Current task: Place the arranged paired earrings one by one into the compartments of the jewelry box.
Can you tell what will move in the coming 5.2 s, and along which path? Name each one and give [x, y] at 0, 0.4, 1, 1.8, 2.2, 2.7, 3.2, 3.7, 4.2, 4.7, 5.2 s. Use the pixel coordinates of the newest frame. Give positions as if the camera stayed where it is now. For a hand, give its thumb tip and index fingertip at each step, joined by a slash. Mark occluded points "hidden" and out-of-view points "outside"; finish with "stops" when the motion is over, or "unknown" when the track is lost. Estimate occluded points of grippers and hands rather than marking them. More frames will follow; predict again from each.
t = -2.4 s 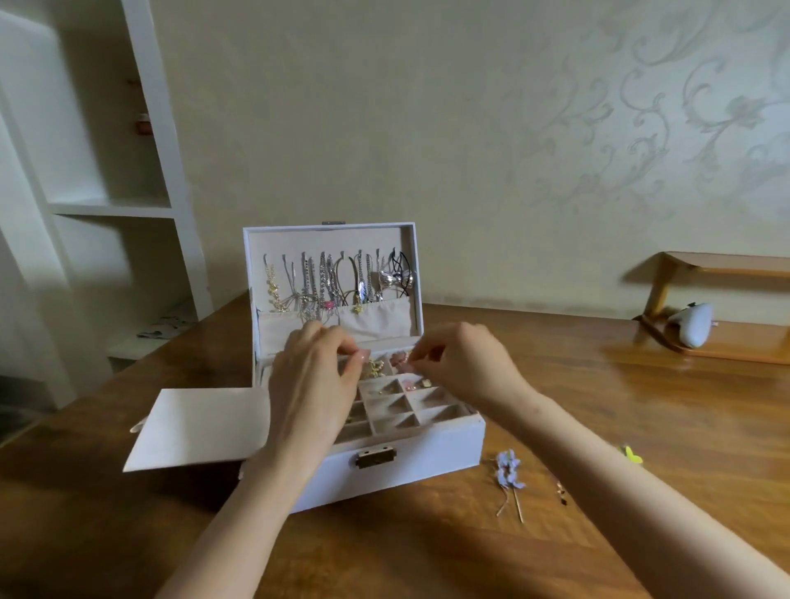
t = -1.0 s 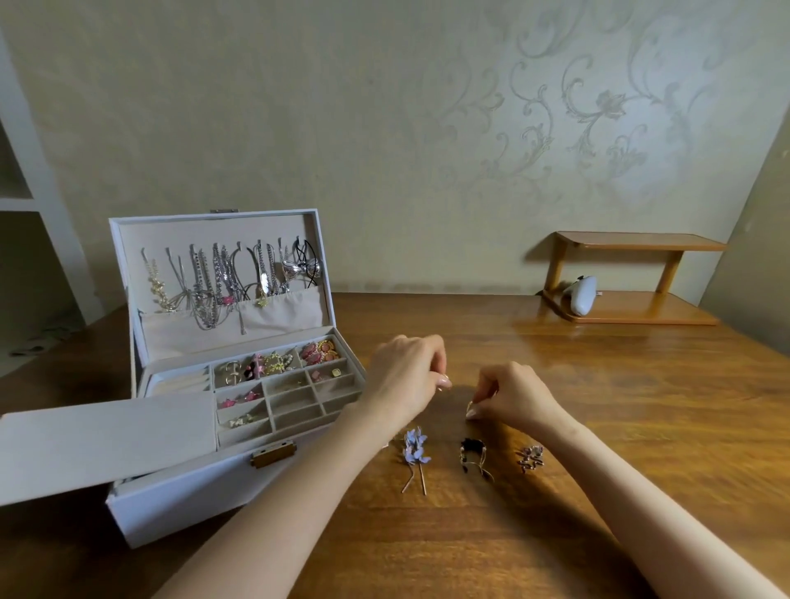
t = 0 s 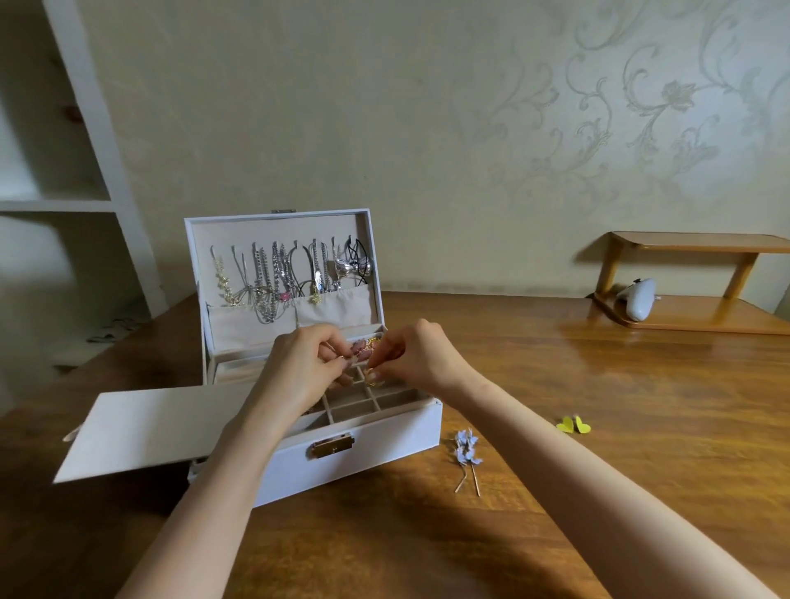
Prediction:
gold earring: [349, 374] [343, 393] [340, 396] [340, 400] stops
gold earring: [367, 377] [358, 389] [356, 394] stops
yellow heart earring: [565, 425] [565, 425] [565, 425] [565, 425] [565, 425] [568, 425] [477, 355] [388, 370] hidden hidden hidden
yellow heart earring: [581, 425] [581, 425] [581, 425] [581, 425] [581, 425] [586, 426] [521, 382] [427, 356] [403, 372] [402, 379] [399, 383]
left hand: [345, 362]/[354, 359] [344, 378]/[350, 380] [333, 378]/[337, 371] [412, 347]/[408, 345] [545, 380]/[542, 374] [561, 408]/[567, 406] [485, 350]/[476, 341] [390, 366]/[393, 359] [371, 378]/[377, 381] [373, 369]/[374, 366] [376, 358]/[382, 351]
right hand: [375, 374]/[370, 364] [361, 383]/[353, 375] [360, 383]/[356, 381] [432, 354]/[430, 348] [567, 393]/[558, 383] [579, 433]/[578, 421] [518, 377]/[519, 371] [431, 358]/[423, 347] [410, 371]/[397, 356] [411, 369]/[392, 360] [409, 361]/[386, 346]

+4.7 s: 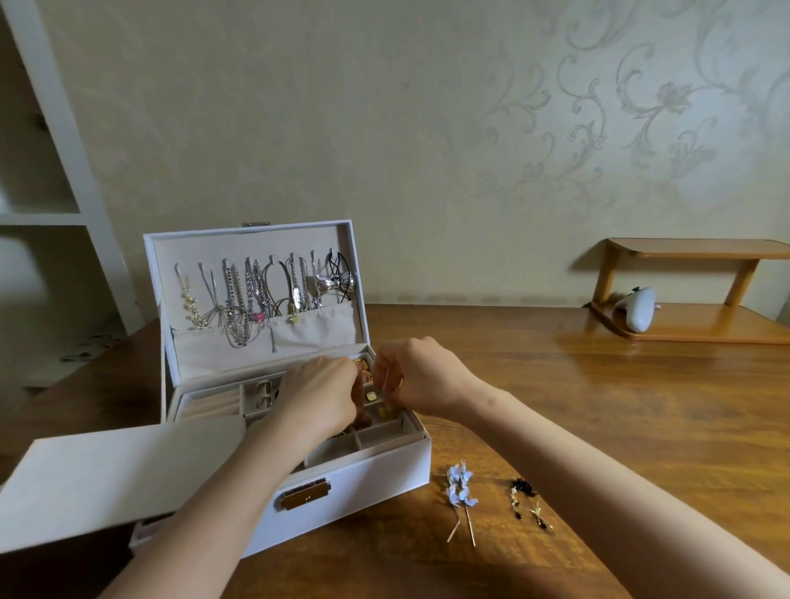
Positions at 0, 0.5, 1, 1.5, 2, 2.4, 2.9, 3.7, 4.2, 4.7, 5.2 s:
lilac flower dangle earring: [453, 492] [453, 492] [453, 492] [456, 492] [427, 410] [318, 411] [272, 435] [282, 454] [280, 452] [261, 476] [261, 476]
lilac flower dangle earring: [465, 492] [465, 492] [465, 492] [468, 490] [435, 437] [389, 435] [336, 412] [304, 423] [297, 438] [281, 466] [270, 475]
left hand: [355, 397]/[357, 394] [358, 385]/[365, 377] [455, 468]/[458, 454] [447, 444]/[457, 439] [441, 409]/[433, 408] [322, 404]/[334, 382] [275, 426]/[273, 420] [285, 455]/[270, 452] [260, 432]/[293, 429] [244, 427]/[273, 438] [247, 437]/[282, 453]
right hand: [397, 397]/[376, 386] [394, 387]/[370, 371] [469, 454]/[452, 451] [464, 475]/[457, 466] [439, 433]/[443, 428] [397, 419]/[399, 415] [349, 404]/[351, 396] [316, 417]/[324, 417] [305, 432]/[307, 430] [286, 461]/[292, 455] [307, 432]/[291, 437]

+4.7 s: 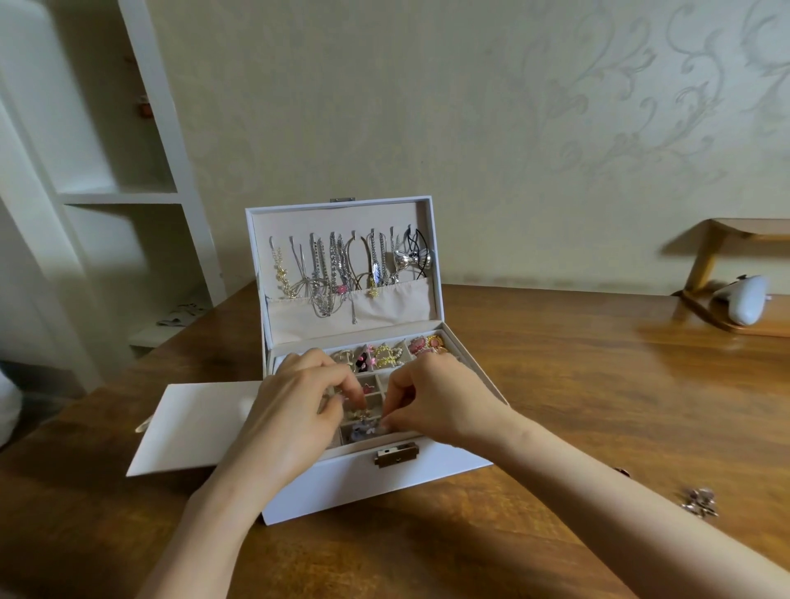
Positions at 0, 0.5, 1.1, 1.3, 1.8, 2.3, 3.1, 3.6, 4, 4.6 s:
black and gold dangle earring: [605, 485] [605, 485] [605, 485] [605, 485] [605, 485] [604, 467] [435, 352] [414, 405] [406, 419] [414, 422]
black and gold dangle earring: [635, 497] [635, 497] [635, 497] [635, 497] [635, 497] [632, 467] [489, 375] [461, 379] [445, 375] [422, 408]
left hand: [338, 389]/[366, 400] [341, 398]/[374, 415] [407, 387]/[411, 373] [510, 406]/[502, 400] [606, 457]/[615, 441] [603, 440]/[608, 429] [442, 353]/[443, 345] [426, 404]/[429, 399] [418, 412]/[424, 416] [395, 358]/[401, 359]
right hand: [376, 423]/[380, 418] [396, 398]/[380, 402] [443, 402]/[431, 399] [526, 399]/[515, 389] [623, 476]/[623, 467] [623, 456]/[632, 450] [490, 378]/[476, 364] [462, 382]/[448, 368] [448, 382]/[438, 366] [435, 402]/[406, 396]

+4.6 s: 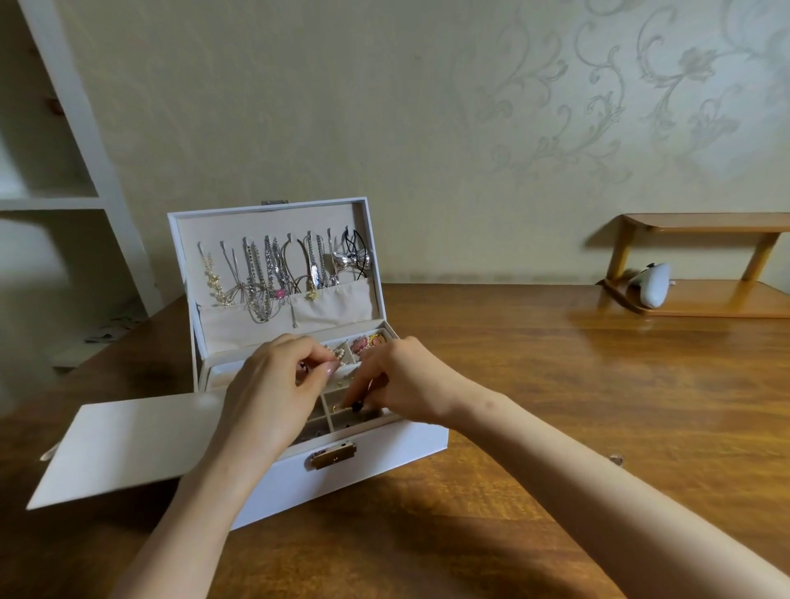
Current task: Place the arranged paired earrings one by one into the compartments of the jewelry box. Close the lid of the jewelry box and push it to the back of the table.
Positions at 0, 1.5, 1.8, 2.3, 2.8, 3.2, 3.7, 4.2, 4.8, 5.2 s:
dark silver earring: [604, 472] [604, 472] [605, 462] [522, 383] [404, 384] [406, 399] [392, 409] stops
dark silver earring: [616, 459] [616, 459] [618, 464] [543, 397] [425, 360] [425, 366] [411, 382] [405, 403] stops
left hand: [331, 360]/[338, 359] [608, 438]/[604, 416] [601, 437]/[603, 437] [532, 381]/[520, 375] [405, 379]/[411, 369] [416, 396]/[407, 382] [399, 378]/[397, 376] [397, 373]/[399, 368] [391, 360]/[396, 356] [316, 381]/[298, 367]
right hand: [373, 399]/[344, 396] [620, 462]/[608, 449] [614, 463]/[612, 454] [532, 389]/[532, 382] [417, 353]/[414, 345] [419, 360]/[413, 350] [402, 381]/[400, 364] [401, 400]/[392, 392] [401, 363]/[391, 360] [386, 372]/[381, 365]

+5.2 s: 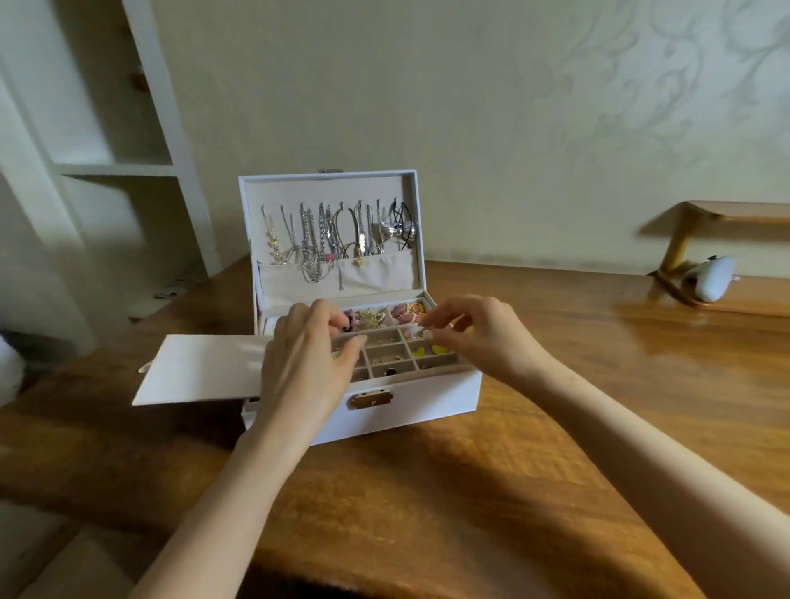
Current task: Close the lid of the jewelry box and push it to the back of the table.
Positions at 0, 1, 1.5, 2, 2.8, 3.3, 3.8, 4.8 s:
white jewelry box: [355, 364] [355, 364] [355, 364] [355, 364] [357, 372] [361, 368] [377, 349] [565, 265]
white inner cover panel: [216, 368] [382, 328] [379, 356] [394, 351] [394, 351] hidden hidden hidden
left hand: [361, 332]/[346, 319] [350, 382]/[344, 354] [342, 368]/[351, 365] [301, 297]/[283, 273] [199, 241]/[258, 244] [274, 343]/[252, 312] [290, 317]/[297, 311] [513, 244]/[516, 245]
right hand: [425, 331]/[421, 325] [468, 277]/[440, 294] [435, 338]/[435, 324] [432, 309]/[432, 287] [478, 215]/[434, 241] [442, 321]/[437, 296] [457, 312]/[452, 316] [622, 255]/[620, 260]

